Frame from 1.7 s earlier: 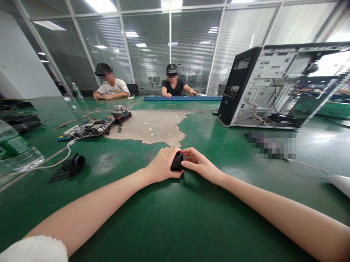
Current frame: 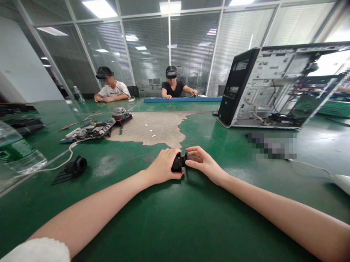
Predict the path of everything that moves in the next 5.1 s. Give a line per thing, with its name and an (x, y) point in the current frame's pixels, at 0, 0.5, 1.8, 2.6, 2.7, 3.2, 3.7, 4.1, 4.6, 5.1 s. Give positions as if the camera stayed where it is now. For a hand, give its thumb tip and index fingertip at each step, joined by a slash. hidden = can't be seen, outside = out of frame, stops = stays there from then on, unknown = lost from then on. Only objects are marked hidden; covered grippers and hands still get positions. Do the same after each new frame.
right hand: (186, 162)/(187, 153) (181, 168)/(184, 161) (182, 165)/(183, 162) (183, 167)/(183, 162) (183, 163)/(184, 161) (182, 167)/(182, 161) (182, 169)/(183, 162) (181, 163)/(181, 160) stops

